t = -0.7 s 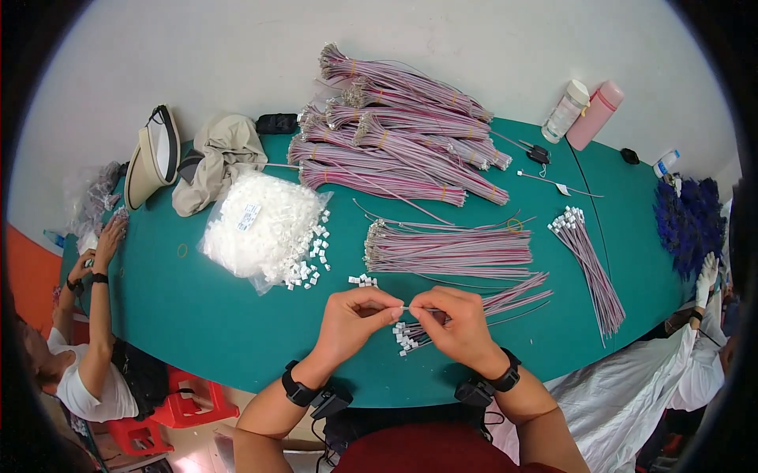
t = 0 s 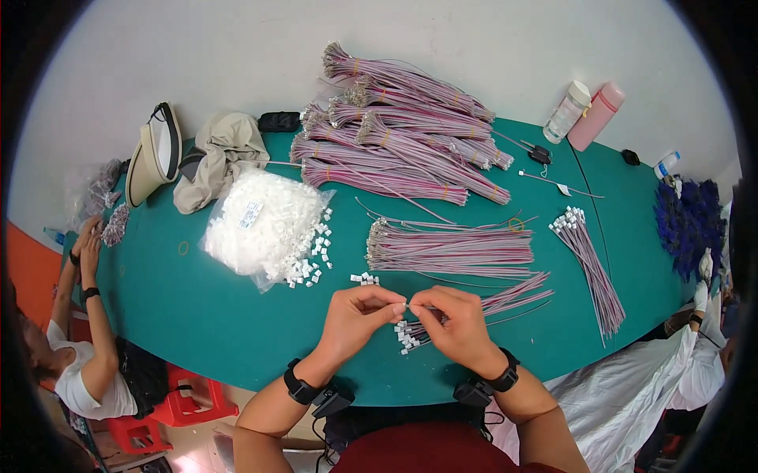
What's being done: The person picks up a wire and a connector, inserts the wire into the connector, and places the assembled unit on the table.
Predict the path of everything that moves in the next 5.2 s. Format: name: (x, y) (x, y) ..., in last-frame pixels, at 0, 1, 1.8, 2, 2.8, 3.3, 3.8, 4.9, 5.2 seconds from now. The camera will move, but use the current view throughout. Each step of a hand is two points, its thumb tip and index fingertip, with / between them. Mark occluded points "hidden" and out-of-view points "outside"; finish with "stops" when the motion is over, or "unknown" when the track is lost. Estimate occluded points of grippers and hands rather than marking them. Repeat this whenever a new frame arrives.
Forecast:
thin pink and grey wire: (483, 310) (482, 310) (482, 311) (480, 311) (484, 304) (486, 309) (486, 307) (490, 288) (489, 291)
small white connector: (403, 306) (405, 306) (404, 308) (405, 307) (405, 303) (408, 311) (407, 308) (413, 318) (420, 305)
left hand: (399, 307)/(401, 299) (401, 308)/(403, 300) (400, 311)/(402, 303) (401, 312)/(403, 304) (402, 311)/(406, 296) (406, 316)/(409, 306) stops
right hand: (416, 308)/(416, 304) (417, 310)/(416, 304) (416, 311)/(414, 305) (415, 312)/(414, 307) (418, 307)/(416, 305) (420, 314)/(418, 312) (416, 313)/(416, 309) (423, 308)/(426, 305) (429, 310)/(432, 303)

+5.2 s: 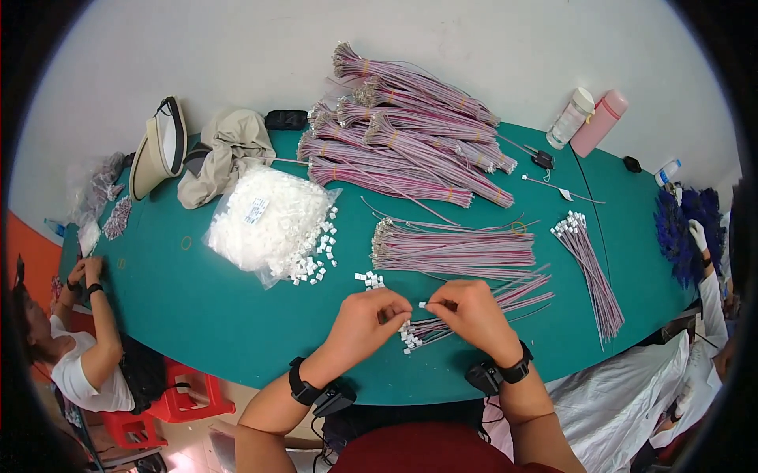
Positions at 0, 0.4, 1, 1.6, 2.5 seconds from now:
thin pink and grey wire: (441, 279) (456, 283) (445, 294) (447, 290) (463, 304)
left hand: (407, 318)/(407, 309) (404, 313)/(405, 303) (387, 286)/(392, 272) (389, 288)/(396, 277) (380, 289)/(378, 280)
right hand: (431, 310)/(435, 303) (440, 287)/(442, 279) (460, 297)/(462, 293) (455, 296)/(453, 287) (423, 300)/(424, 295)

